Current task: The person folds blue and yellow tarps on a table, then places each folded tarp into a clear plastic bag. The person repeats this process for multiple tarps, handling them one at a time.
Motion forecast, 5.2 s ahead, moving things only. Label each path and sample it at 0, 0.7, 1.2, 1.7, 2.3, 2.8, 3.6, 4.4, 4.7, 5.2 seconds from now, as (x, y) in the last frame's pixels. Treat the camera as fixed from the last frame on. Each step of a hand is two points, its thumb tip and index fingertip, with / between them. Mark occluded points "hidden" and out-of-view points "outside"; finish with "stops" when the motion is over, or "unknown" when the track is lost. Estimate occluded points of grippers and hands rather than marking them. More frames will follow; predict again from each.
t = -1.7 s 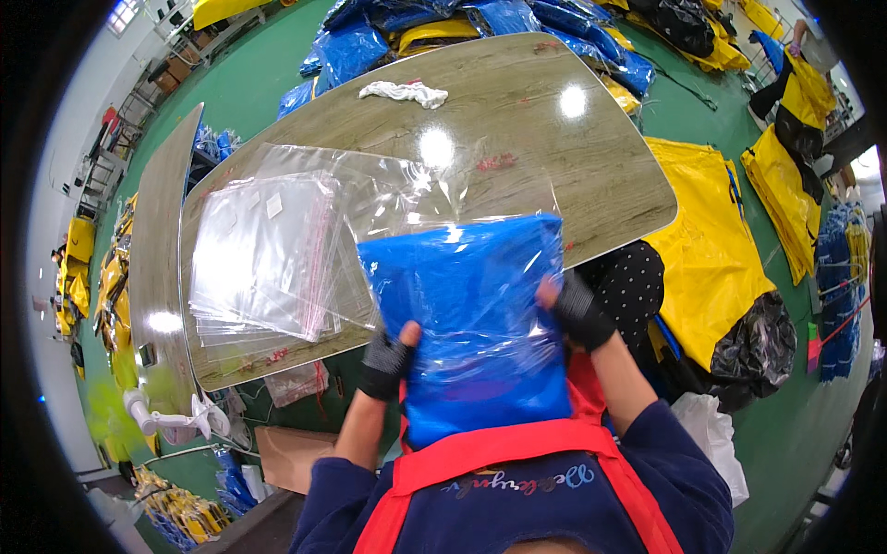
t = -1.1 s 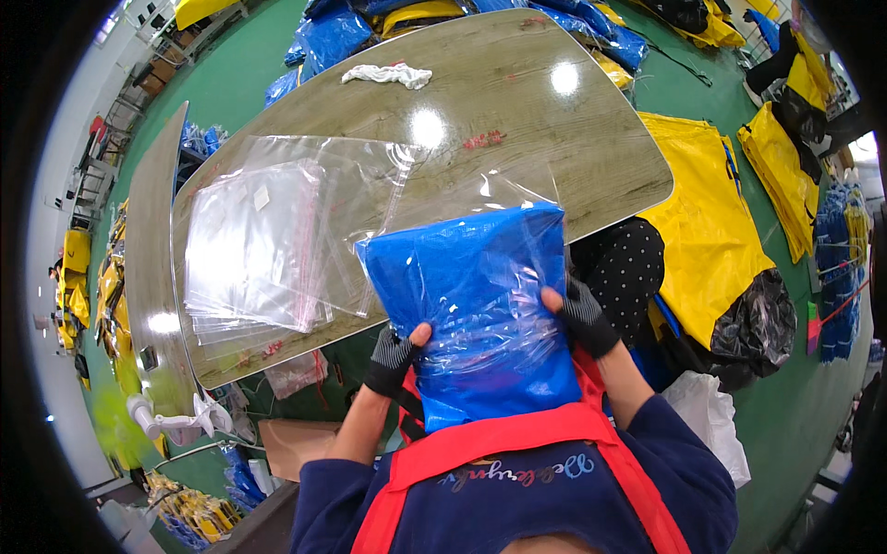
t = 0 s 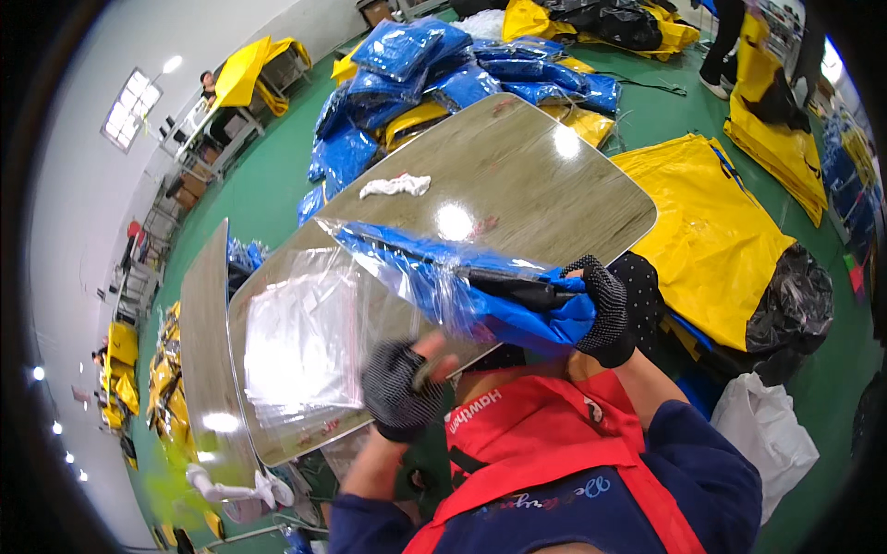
folded blue tarp: (471, 287) (482, 283) (494, 243) (511, 362) (499, 350) (484, 329) (488, 215) (470, 297) (499, 350) (500, 346)
clear plastic bag: (413, 271) (414, 260) (472, 225) (504, 326) (490, 331) (475, 314) (480, 230) (460, 266) (493, 330) (495, 329)
left hand: (465, 367)/(447, 340) (489, 294)/(491, 266) (572, 332)/(545, 274) (468, 399)/(472, 385) (482, 424)/(473, 415) (460, 396)/(476, 368) (432, 294)/(365, 227) (280, 191)/(309, 200) (397, 253)/(407, 257) (411, 257)/(423, 262)
right hand: (541, 311)/(559, 272) (544, 327)/(519, 284) (584, 282)/(585, 260) (573, 370)/(568, 359) (577, 388)/(581, 370) (570, 341)/(567, 327) (631, 176)/(601, 157) (581, 79)/(568, 83) (445, 252)/(442, 230) (425, 255)/(430, 253)

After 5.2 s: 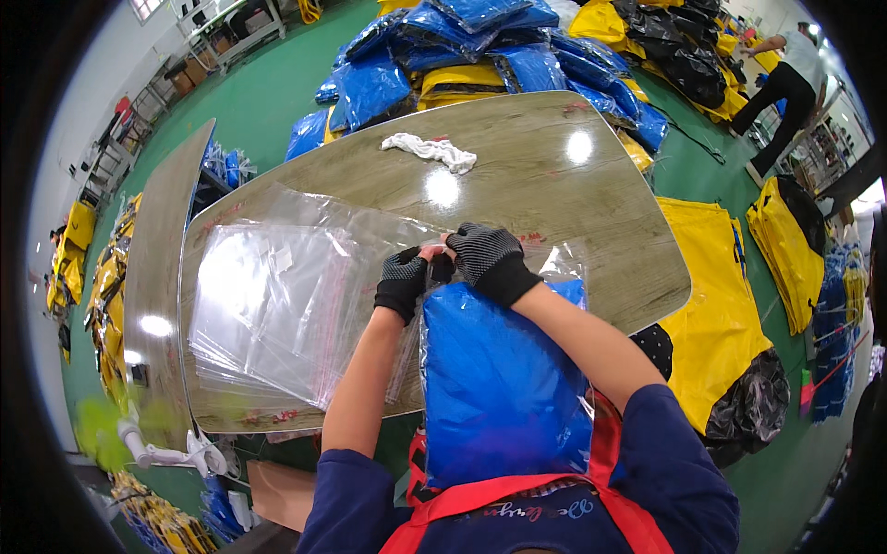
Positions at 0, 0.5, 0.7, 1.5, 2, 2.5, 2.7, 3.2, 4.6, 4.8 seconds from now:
folded blue tarp: (504, 381) (504, 367) (517, 367) (512, 369) (527, 369) (511, 380) (513, 385) (540, 396) hidden hidden
clear plastic bag: (504, 360) (505, 343) (520, 346) (512, 345) (528, 357) (512, 378) (514, 382) (541, 393) hidden hidden
yellow tarp with black end: (718, 319) (718, 319) (718, 319) (718, 319) (718, 319) (718, 319) (718, 319) (718, 319) (548, 310) (517, 312)
left hand: (430, 246)/(442, 254) (412, 243)/(431, 247) (438, 236)/(451, 237) (395, 245)/(416, 247) (386, 262)/(412, 260) (391, 360)/(423, 340) (486, 312)/(469, 265) (502, 378)/(478, 327) (297, 246)/(305, 243) (350, 313)/(306, 259)
right hand: (452, 254)/(457, 251) (586, 126)/(587, 121) (485, 246)/(482, 231) (601, 220)/(591, 227) (635, 247)/(609, 240) (592, 339)/(585, 331) (594, 344)/(586, 336) (585, 362)/(589, 314) (355, 520)/(331, 511) (382, 506)/(358, 483)

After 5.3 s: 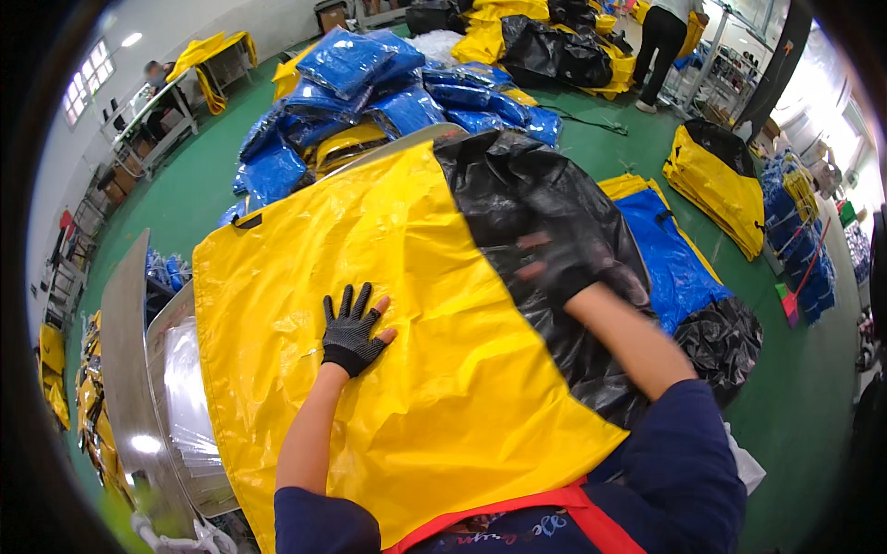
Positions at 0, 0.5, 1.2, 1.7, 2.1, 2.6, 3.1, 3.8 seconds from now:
yellow tarp with black end: (423, 325) (383, 316) (392, 354) (387, 385) (416, 364) (440, 354) (439, 357) (363, 380)
left hand: (395, 333)/(385, 297) (405, 334)/(393, 299) (373, 333)/(357, 308) (211, 442)/(192, 422) (333, 350)/(304, 302) (449, 322)/(440, 282) (512, 301)/(514, 262) (236, 495)/(235, 475)
right hand: (522, 275)/(525, 248) (480, 140)/(489, 110) (542, 338)/(519, 262) (524, 395)/(495, 391) (492, 418)/(474, 384) (540, 247)/(545, 204) (558, 380)/(549, 362) (486, 255)/(504, 246)

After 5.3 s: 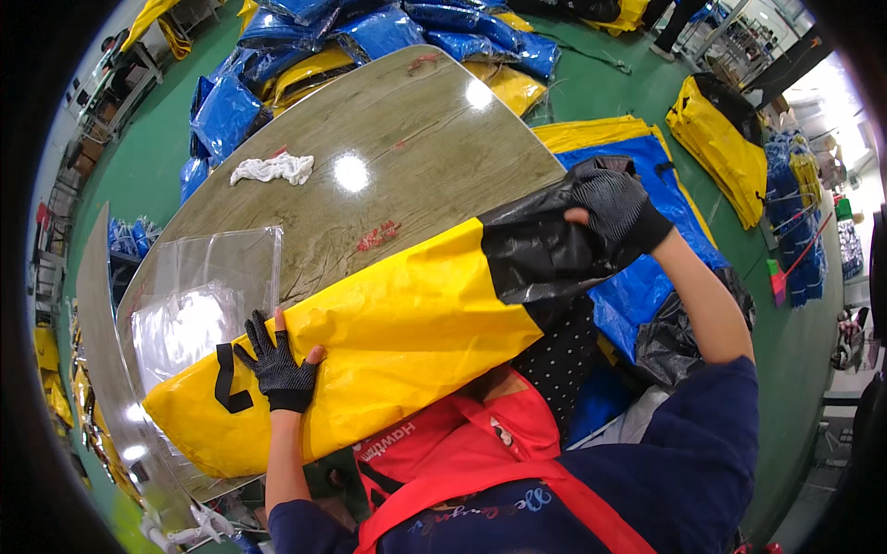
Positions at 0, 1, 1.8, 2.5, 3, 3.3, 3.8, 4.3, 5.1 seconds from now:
yellow tarp with black end: (402, 325) (339, 362) (385, 324) (314, 361) (279, 395) (283, 387) (273, 390) (374, 314) (398, 374)
left hand: (316, 350)/(274, 314) (237, 411)/(195, 384) (438, 315)/(414, 255) (455, 312)/(454, 267) (297, 406)/(271, 370) (258, 379)/(235, 354) (155, 449)/(160, 417) (424, 262)/(397, 228) (392, 318)/(385, 279)
right hand: (565, 216)/(567, 192) (566, 192)/(583, 189) (548, 197)/(564, 187) (395, 384)/(383, 352) (330, 421)/(311, 400) (284, 407)/(259, 350) (272, 390)/(256, 358) (314, 408)/(296, 390) (475, 345)/(459, 332)

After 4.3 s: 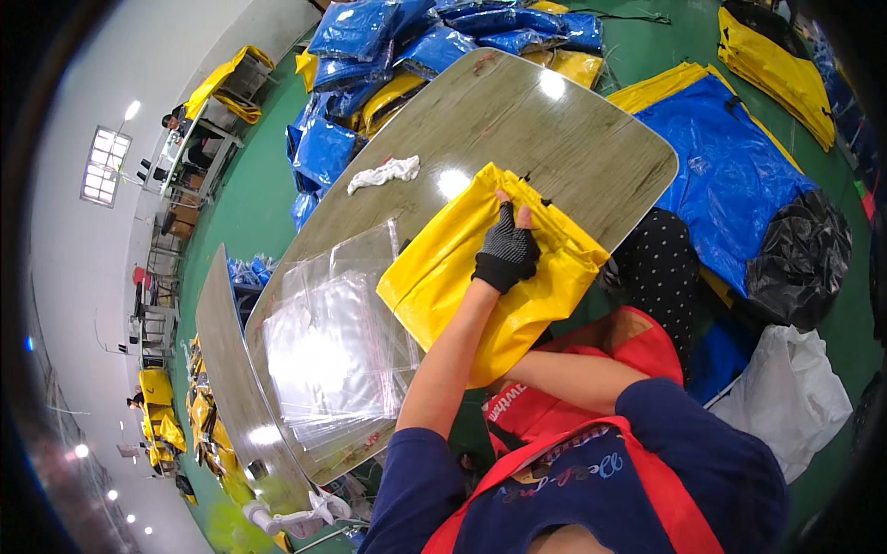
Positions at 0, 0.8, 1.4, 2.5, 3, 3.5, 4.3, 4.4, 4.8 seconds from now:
yellow tarp with black end: (492, 274) (520, 324) (527, 329) (556, 303) (555, 302) (535, 315) (480, 388) stops
clear plastic bag: (340, 312) (340, 312) (340, 312) (348, 314) (373, 332) (377, 335) (361, 323) (366, 319) (373, 301)
left hand: (527, 219)/(499, 200) (507, 269)/(497, 243) (516, 304)/(484, 263) (385, 309)/(372, 289) (426, 325)/(415, 305) (423, 322)/(415, 301) (431, 359)/(413, 326) (434, 358)/(413, 324) (433, 374)/(396, 350)
right hand: (444, 374)/(426, 359) (584, 282)/(567, 269) (586, 341)/(577, 319) (635, 335)/(621, 314) (640, 321)/(624, 293) (615, 323)/(601, 302) (459, 256)/(472, 258) (427, 276)/(445, 266) (459, 274)/(477, 283)

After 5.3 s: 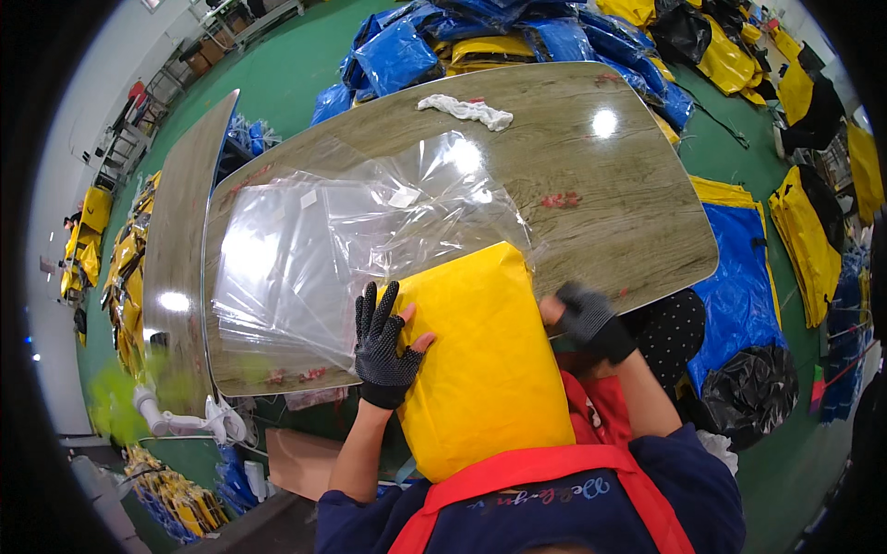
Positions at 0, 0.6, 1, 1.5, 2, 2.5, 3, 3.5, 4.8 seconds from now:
yellow tarp with black end: (478, 363) (476, 370) (509, 368) (497, 379) (526, 361) (508, 367) (502, 373) (500, 370) (516, 378)
clear plastic bag: (437, 222) (437, 248) (500, 269) (503, 296) (511, 299) (509, 324) (517, 304) (513, 309) (533, 373)
left hand: (431, 333)/(412, 305) (423, 387)/(421, 356) (453, 383)/(454, 366) (433, 373)/(431, 348) (448, 395)/(453, 388) (407, 338)/(415, 316) (442, 364)/(422, 323) (414, 364)/(424, 342) (484, 467)/(481, 418)
right hand: (548, 301)/(552, 303) (542, 396)/(535, 372) (553, 296)/(548, 287) (552, 333)/(538, 323) (597, 373)/(584, 361) (573, 416)/(566, 373) (556, 402)/(549, 353) (561, 333)/(554, 326) (583, 434)/(577, 404)

